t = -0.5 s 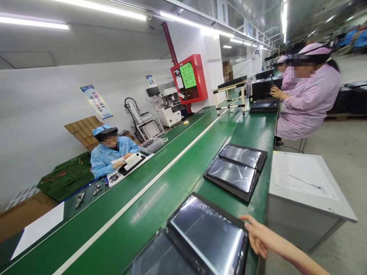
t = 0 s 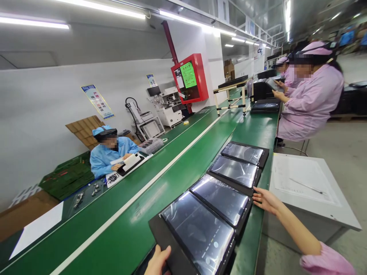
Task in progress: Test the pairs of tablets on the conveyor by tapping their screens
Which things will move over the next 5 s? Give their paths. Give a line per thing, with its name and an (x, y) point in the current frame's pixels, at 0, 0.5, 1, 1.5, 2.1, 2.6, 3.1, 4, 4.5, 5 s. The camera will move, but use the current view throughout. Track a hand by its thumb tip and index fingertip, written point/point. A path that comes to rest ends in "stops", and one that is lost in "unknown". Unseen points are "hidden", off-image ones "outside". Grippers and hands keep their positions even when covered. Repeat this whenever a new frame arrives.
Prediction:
black foam tray with two tablets: (204, 216) (234, 178) (228, 187) stops
right hand: (250, 185)/(254, 191) (255, 157)/(255, 158) (192, 248)/(189, 236) (190, 245)/(191, 234) (188, 246)/(193, 231) outside (200, 256)/(191, 240) outside outside outside

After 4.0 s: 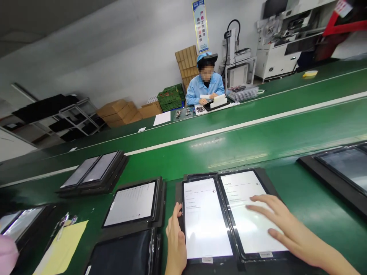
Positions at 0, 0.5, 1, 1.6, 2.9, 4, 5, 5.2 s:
left hand: (178, 232)/(177, 206) (174, 233)/(181, 213) (170, 231)/(176, 209) (173, 243)/(182, 219) (216, 195)/(218, 181) (212, 170)/(214, 175) (219, 177)/(217, 180) (203, 173)/(205, 169)
right hand: (264, 227)/(250, 206) (274, 227)/(260, 217) (292, 224)/(258, 216) (313, 218)/(274, 207) (254, 173)/(242, 175) (256, 174)/(246, 172) (253, 152)/(246, 163) (261, 154)/(247, 159)

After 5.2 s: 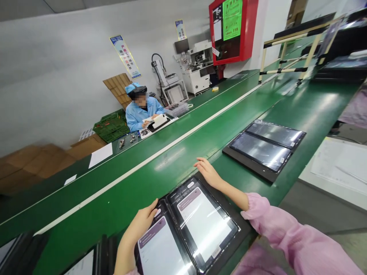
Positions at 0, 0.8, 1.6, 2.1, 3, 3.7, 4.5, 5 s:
left hand: (157, 207)/(160, 199) (154, 248)/(170, 224) (170, 234)/(159, 206) (169, 241)/(159, 207) (146, 243)/(142, 221) (136, 247)/(139, 223) unknown
right hand: (195, 165)/(191, 172) (203, 196)/(201, 202) (213, 196)/(209, 205) (211, 200)/(207, 208) (202, 261)/(189, 249) (209, 191)/(204, 189) (201, 187)/(199, 181) (207, 191)/(206, 187)

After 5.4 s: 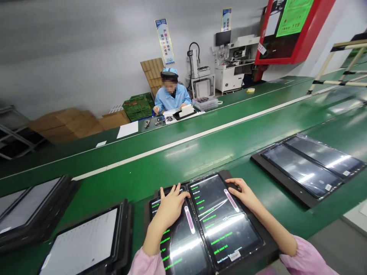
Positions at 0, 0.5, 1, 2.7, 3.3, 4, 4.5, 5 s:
black foam tray with two tablets: (201, 228) (201, 228) (201, 228) (302, 166) (301, 170) (282, 160) stops
right hand: (229, 189)/(225, 183) (229, 189)/(224, 180) (228, 189)/(224, 178) (256, 198)/(251, 191) (274, 189)/(273, 187) (223, 191)/(226, 182) (231, 197)/(230, 185) (247, 227)/(236, 221)

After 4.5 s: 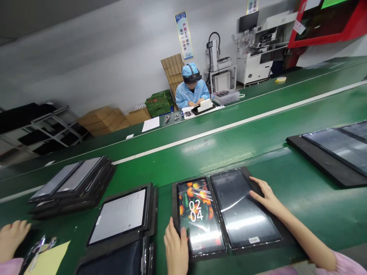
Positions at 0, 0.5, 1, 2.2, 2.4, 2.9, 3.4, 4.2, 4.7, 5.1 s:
left hand: (177, 228)/(169, 220) (177, 245)/(187, 232) (164, 217)/(168, 207) (178, 217)/(167, 205) (176, 219)/(167, 206) (181, 231)/(170, 208) (178, 222)/(171, 207) (176, 215)/(168, 207) (174, 213)/(171, 206) (202, 198)/(204, 186)
right hand: (250, 191)/(249, 179) (266, 220)/(254, 213) (253, 193)/(245, 184) (237, 231)/(227, 223) (242, 227)/(243, 227) (260, 225)/(252, 225) (264, 219)/(250, 214) (243, 218)/(235, 207) (267, 210)/(260, 197) (247, 180)/(239, 176)

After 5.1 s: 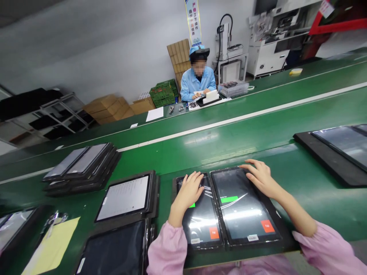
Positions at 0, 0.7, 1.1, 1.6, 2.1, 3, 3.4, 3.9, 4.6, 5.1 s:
left hand: (201, 188)/(205, 177) (204, 185)/(203, 185) (195, 178)/(199, 181) (204, 168)/(207, 173) (202, 165)/(204, 173) (199, 171)/(204, 167) (193, 177)/(200, 171) (183, 191)/(191, 181) (193, 214)/(195, 200) (199, 217)/(193, 207)
right hand: (247, 174)/(240, 169) (242, 170)/(234, 173) (247, 166)/(238, 172) (248, 165)/(238, 170) (249, 162)/(240, 168) (248, 161)/(236, 163) (246, 171)/(236, 175) (250, 175)/(241, 169) (261, 197)/(248, 197) (232, 234)/(223, 219)

